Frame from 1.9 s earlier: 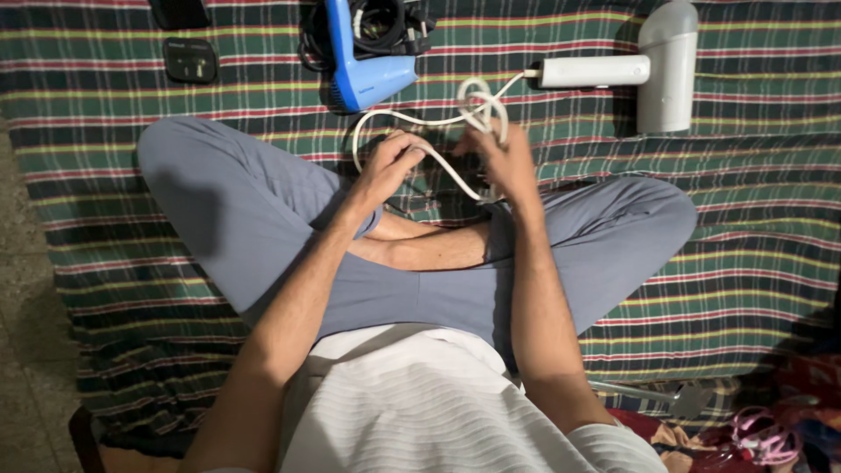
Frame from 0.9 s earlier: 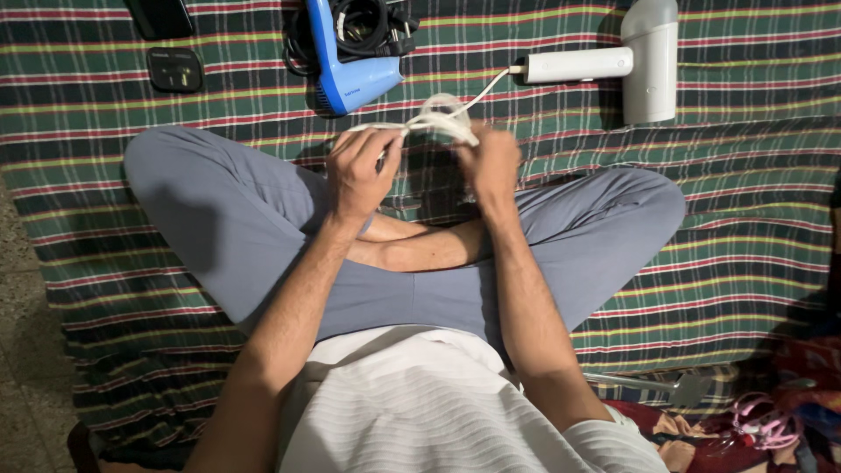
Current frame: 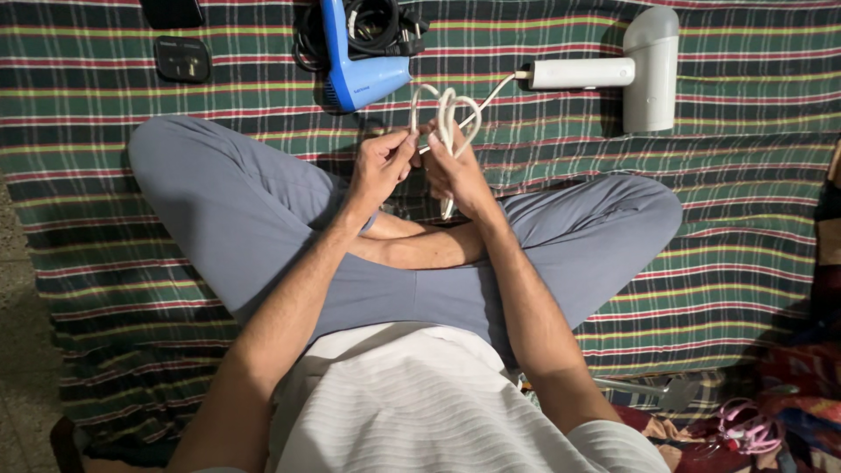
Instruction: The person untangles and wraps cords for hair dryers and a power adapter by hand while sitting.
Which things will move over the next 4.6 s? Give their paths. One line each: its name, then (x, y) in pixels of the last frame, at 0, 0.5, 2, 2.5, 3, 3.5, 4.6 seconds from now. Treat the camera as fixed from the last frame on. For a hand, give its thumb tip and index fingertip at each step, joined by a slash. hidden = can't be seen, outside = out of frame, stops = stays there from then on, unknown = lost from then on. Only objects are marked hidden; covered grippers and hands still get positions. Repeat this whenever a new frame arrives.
left hand: (413, 141)/(423, 140) (423, 164)/(435, 143) (436, 183)/(430, 177) (452, 178)/(440, 185) (453, 188)/(438, 198) (458, 188)/(446, 203) (425, 181)/(421, 173)
right hand: (433, 139)/(425, 135) (401, 164)/(402, 168) (444, 133)/(459, 109) (501, 114)/(481, 121) (531, 120)/(498, 145) (523, 117)/(497, 131) (429, 195)/(429, 140)

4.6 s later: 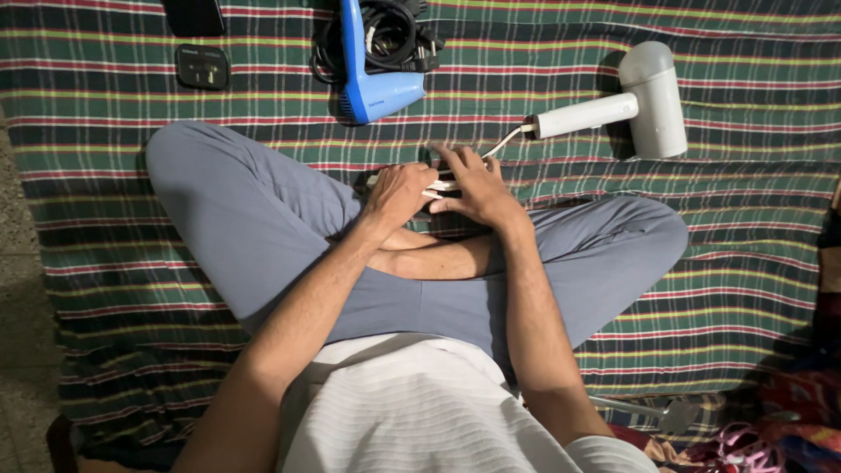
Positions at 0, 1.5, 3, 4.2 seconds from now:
left hand: (430, 192)/(427, 183) (435, 189)/(426, 196) (455, 180)/(453, 196) (420, 190)/(422, 189)
right hand: (434, 206)/(436, 152) (440, 167)/(449, 161) (457, 147)/(468, 154) (452, 192)/(461, 188)

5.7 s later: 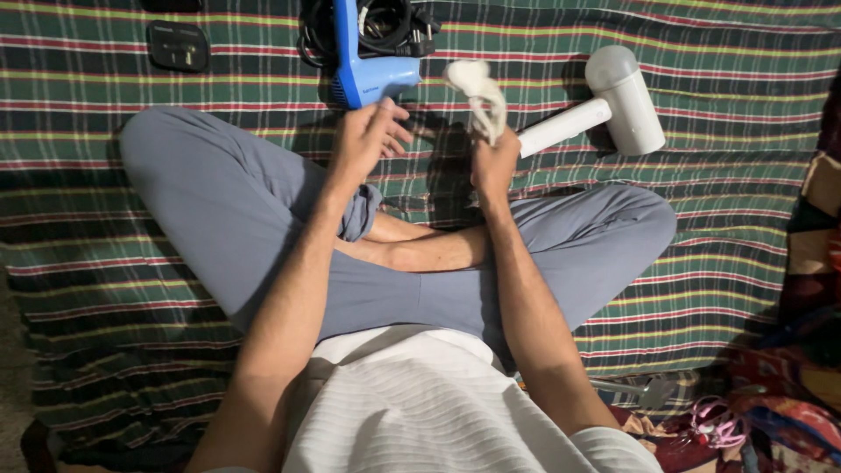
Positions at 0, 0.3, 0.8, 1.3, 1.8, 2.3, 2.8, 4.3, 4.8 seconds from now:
white hair dryer with cord: (605, 109) (602, 108) (603, 106) (588, 49) (519, 9) (520, 14) (500, 18) (494, 32) (494, 33)
left hand: (387, 101)/(404, 116) (404, 120)/(409, 127) (401, 122)/(407, 131) (401, 125)/(405, 136) (399, 128)/(404, 134) (397, 130)/(403, 135) (396, 128)/(403, 133) (334, 99)/(325, 86) (335, 104)/(327, 87)
right hand: (479, 123)/(478, 119) (552, 124)/(550, 127) (551, 118)/(570, 131) (532, 86)/(570, 81) (490, 45)/(536, 20) (522, 52)/(549, 41) (494, 55)/(549, 23) (546, 66)/(542, 61) (458, 52)/(528, 53)

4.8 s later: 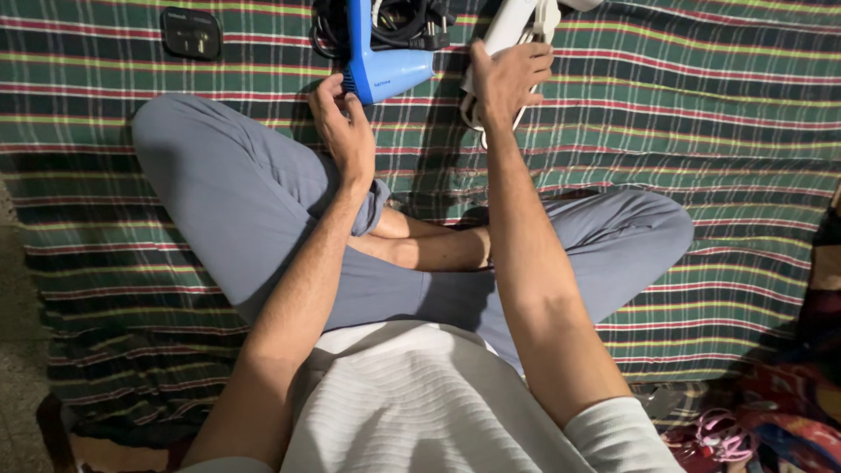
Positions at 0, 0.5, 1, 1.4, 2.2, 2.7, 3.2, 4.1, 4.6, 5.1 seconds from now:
white hair dryer with cord: (515, 26) (530, 20) (528, 22) (529, 50) stops
blue hair dryer with white cord: (377, 68) (377, 68) (377, 68) (377, 68) (377, 68) (389, 80) (407, 99) (401, 180) (398, 177) (392, 185)
left hand: (349, 95)/(342, 78) (350, 91)/(340, 71) (353, 90)/(345, 74) (358, 87)/(343, 71) outside unknown
right hand: (477, 45)/(549, 48) (503, 35)/(560, 13) (499, 50)/(545, 6) (456, 143)/(482, 92) (415, 174)/(438, 117) (412, 178)/(434, 121) (414, 179)/(433, 123) (462, 187)/(470, 148) (473, 168)/(469, 158) (455, 198)/(459, 184)

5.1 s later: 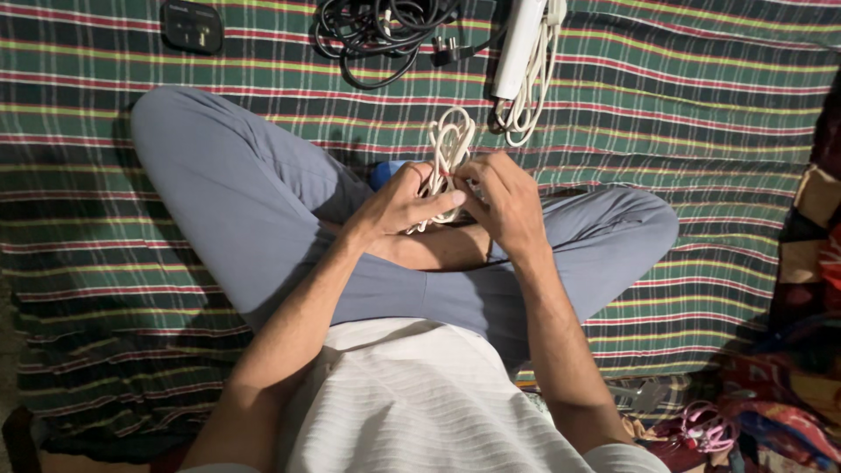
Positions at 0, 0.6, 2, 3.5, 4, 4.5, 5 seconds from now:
blue hair dryer with white cord: (392, 175) (386, 172) (419, 155) (417, 161) (416, 161) (414, 171) (411, 171)
left hand: (457, 201)/(450, 195) (451, 167)/(460, 156) (383, 120)/(383, 102) (397, 127)/(382, 116) (401, 134)/(374, 124) (385, 132)/(388, 118) (388, 126)/(382, 114)
right hand: (456, 188)/(462, 172) (463, 183)/(469, 178) (424, 179)/(435, 170) (437, 165)/(453, 173) (420, 170)/(435, 171) (423, 156)/(429, 135) (455, 136)/(457, 130)

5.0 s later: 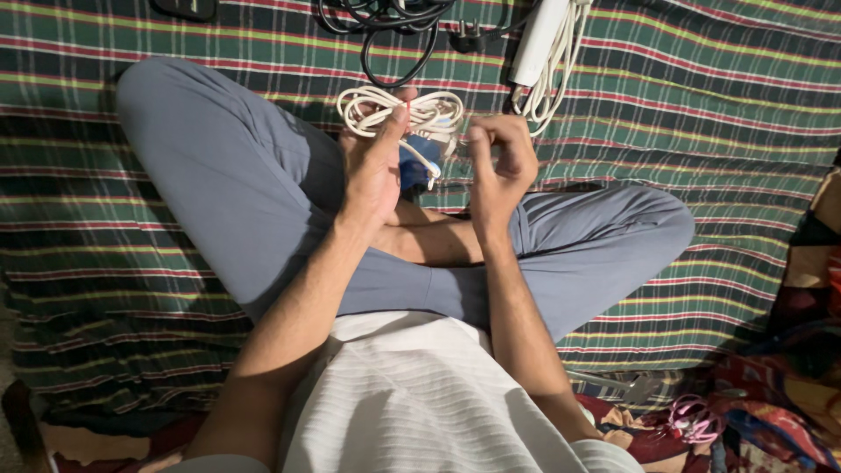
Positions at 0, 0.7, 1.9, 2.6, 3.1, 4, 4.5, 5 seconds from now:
blue hair dryer with white cord: (419, 160) (428, 158) (428, 189) (414, 172) (415, 174) (420, 165) (451, 203) (468, 183)
left hand: (398, 112)/(392, 97) (416, 125)/(409, 103) (444, 153)/(433, 141) (387, 131)/(365, 105) (381, 129)/(381, 95) (428, 112)/(416, 72) (492, 162)/(505, 104) (466, 227)/(476, 161)
right hand: (470, 127)/(473, 121) (438, 122)/(444, 120) (483, 103)/(477, 107) (463, 118)/(455, 121) (469, 110)/(462, 109) (464, 164)/(460, 149) (457, 191)/(486, 84) (566, 110)/(555, 125)

